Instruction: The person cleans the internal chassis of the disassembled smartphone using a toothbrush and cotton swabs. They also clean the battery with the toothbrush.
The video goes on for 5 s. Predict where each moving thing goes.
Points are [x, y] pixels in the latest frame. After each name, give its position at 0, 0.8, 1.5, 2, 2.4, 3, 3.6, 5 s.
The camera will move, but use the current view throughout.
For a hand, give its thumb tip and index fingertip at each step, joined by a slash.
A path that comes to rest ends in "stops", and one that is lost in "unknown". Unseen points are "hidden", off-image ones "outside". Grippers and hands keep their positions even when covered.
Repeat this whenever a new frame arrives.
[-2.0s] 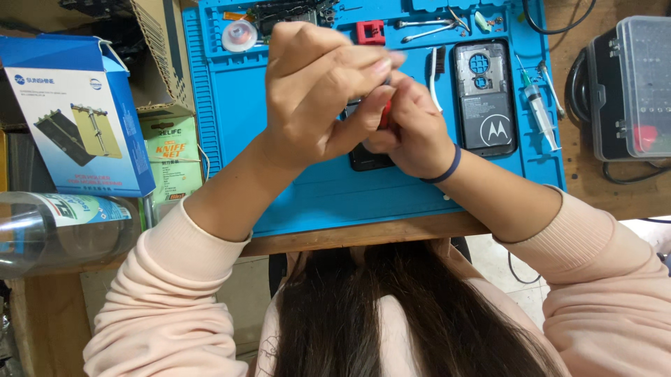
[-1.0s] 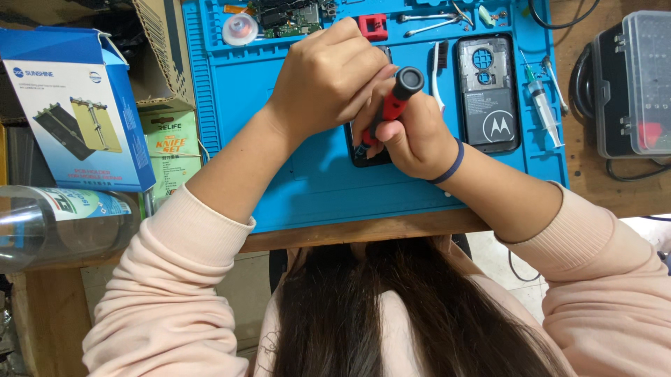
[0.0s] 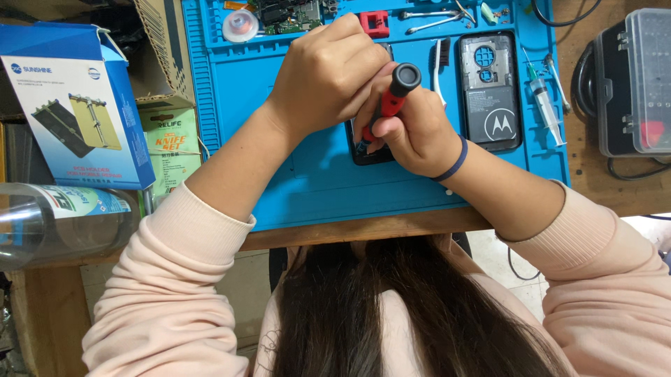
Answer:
red and black screwdriver: [389, 106] [381, 106] [379, 110] [439, 161] [431, 203] [437, 160] [450, 148] [435, 139]
left hand: [393, 70]/[379, 66] [372, 67]/[366, 72] [352, 147]/[310, 123] [373, 115]/[321, 118] [363, 128]/[325, 128] [349, 107]/[346, 116] [348, 106]/[346, 112] [358, 115]/[345, 120]
right hand: [383, 131]/[363, 127] [375, 132]/[363, 117] [362, 146]/[362, 125] [390, 177]/[384, 160] [383, 198]/[377, 176] [383, 172]/[379, 150] [386, 164]/[383, 148] [393, 153]/[387, 147]

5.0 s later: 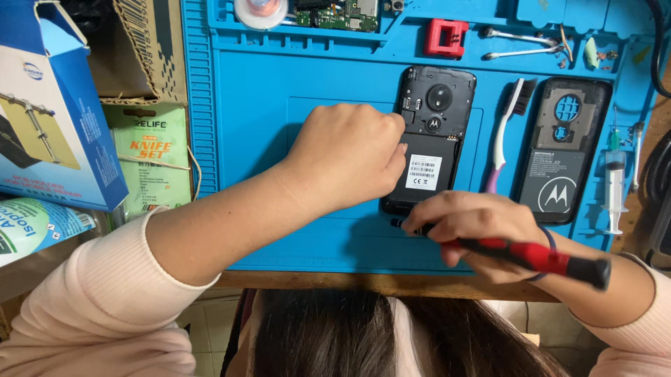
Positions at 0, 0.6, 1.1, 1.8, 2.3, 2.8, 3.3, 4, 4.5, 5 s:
red and black screwdriver: [514, 251] [522, 271] [582, 244] [568, 128] [587, 108] [599, 107] [590, 108] [578, 106] [573, 116] [590, 116]
left hand: [400, 146]/[381, 146] [399, 147]/[381, 146] [398, 146]/[378, 146] [401, 141]/[375, 149] [401, 138]/[376, 157] [403, 140]/[377, 158] [403, 140]/[377, 157] [406, 137]/[381, 153] [438, 40]/[469, 13] [425, 41]/[458, 18]
right hand: [451, 245]/[443, 234] [443, 250]/[446, 237] [509, 231]/[503, 214] [520, 104]/[526, 84] [542, 85]/[549, 53] [550, 85]/[562, 49] [542, 89]/[557, 57] [532, 91]/[547, 58] [526, 98]/[542, 65] [540, 95]/[558, 63]

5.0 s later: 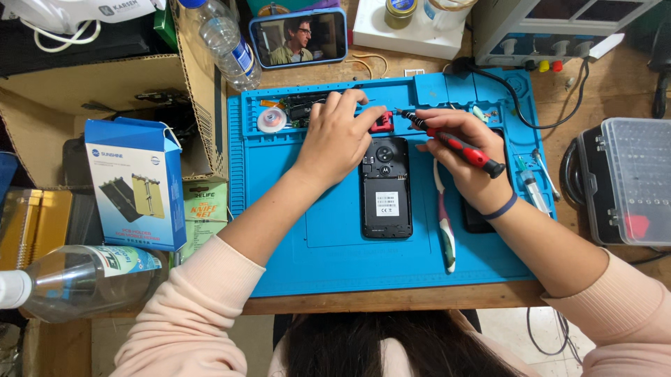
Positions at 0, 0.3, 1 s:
red and black screwdriver: [458, 146] [466, 138] [384, 223]
left hand: [362, 126]/[379, 112] [373, 122]/[375, 91] [381, 244]/[389, 199]
right hand: [428, 140]/[427, 122] [434, 153]/[440, 118] [393, 238]/[389, 228]

